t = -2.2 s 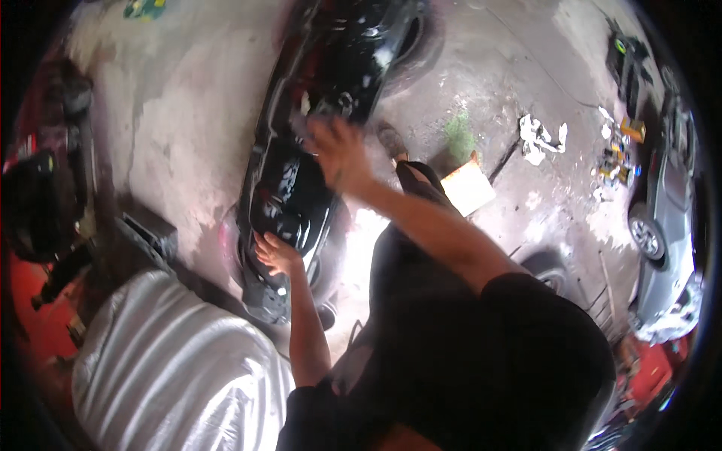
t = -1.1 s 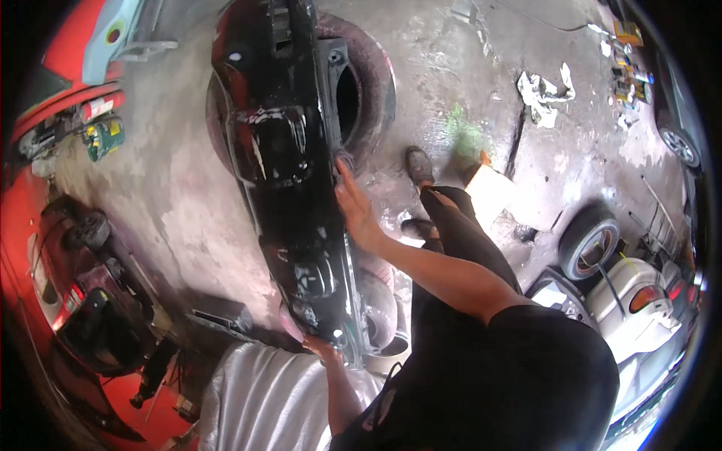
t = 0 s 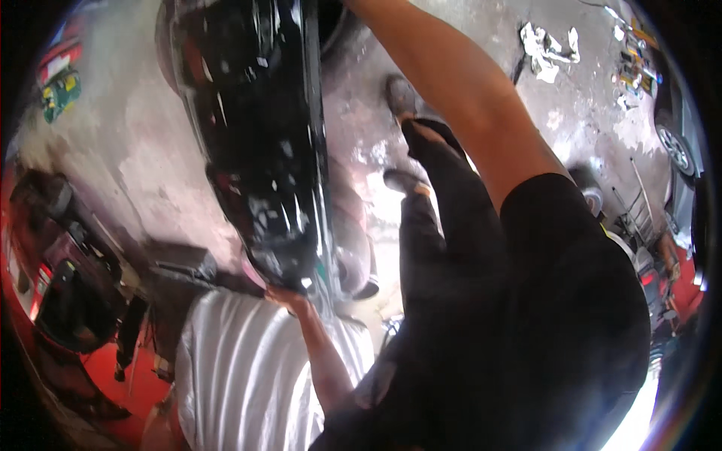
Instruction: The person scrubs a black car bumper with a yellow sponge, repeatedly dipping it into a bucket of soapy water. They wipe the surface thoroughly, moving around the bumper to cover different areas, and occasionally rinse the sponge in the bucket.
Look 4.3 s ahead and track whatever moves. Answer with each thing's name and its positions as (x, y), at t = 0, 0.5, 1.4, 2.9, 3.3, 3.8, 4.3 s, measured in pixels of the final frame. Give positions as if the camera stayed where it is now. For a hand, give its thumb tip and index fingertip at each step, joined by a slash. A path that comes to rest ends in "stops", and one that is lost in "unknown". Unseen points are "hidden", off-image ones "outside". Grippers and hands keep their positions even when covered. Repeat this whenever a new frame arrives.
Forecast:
grey-purple scrubbing sponge pad: (325, 119) (331, 233) (295, 255) hidden (371, 274) (317, 337) (151, 40)
left hand: (279, 275)/(268, 281) (265, 263)/(263, 262) (423, 300)/(426, 295) (366, 246)/(361, 252) (367, 275)/(367, 271) (318, 344)/(303, 329) (167, 62)/(152, 45)
right hand: outside (320, 271)/(322, 234) (317, 254)/(290, 262) (427, 227)/(423, 220) (486, 216)/(487, 204) (498, 182)/(495, 175) (559, 172)/(554, 158)

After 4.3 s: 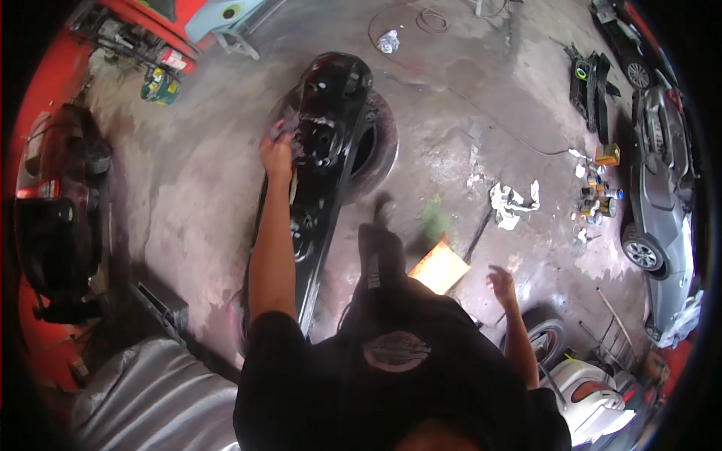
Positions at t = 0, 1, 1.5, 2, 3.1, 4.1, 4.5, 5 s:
grey-purple scrubbing sponge pad: (285, 123) (324, 117) (339, 115) (324, 95) (320, 77) (343, 83) (341, 94) (358, 102)
left hand: (287, 139)/(283, 125) (360, 94)/(361, 87) (345, 133)/(341, 116) (335, 104)/(325, 95) (323, 80)/(317, 78) (341, 87)/(338, 84) (344, 93)/(341, 96) (367, 105)/(362, 96)
right hand: (491, 274)/(488, 266) (527, 184)/(523, 184) (543, 153)/(539, 154) (523, 84)/(520, 86) (462, 34)/(461, 39) (478, 60)/(477, 66) (500, 72)/(500, 78) (476, 50)/(473, 55)

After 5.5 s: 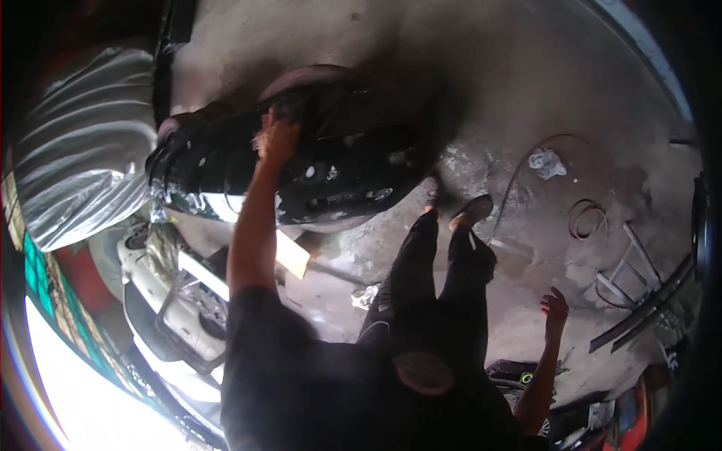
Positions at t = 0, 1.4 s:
grey-purple scrubbing sponge pad: (283, 116) (338, 192)
left hand: (301, 130)/(299, 117) (346, 199)/(340, 181)
right hand: (551, 297)/(552, 288) (364, 239)/(322, 183)

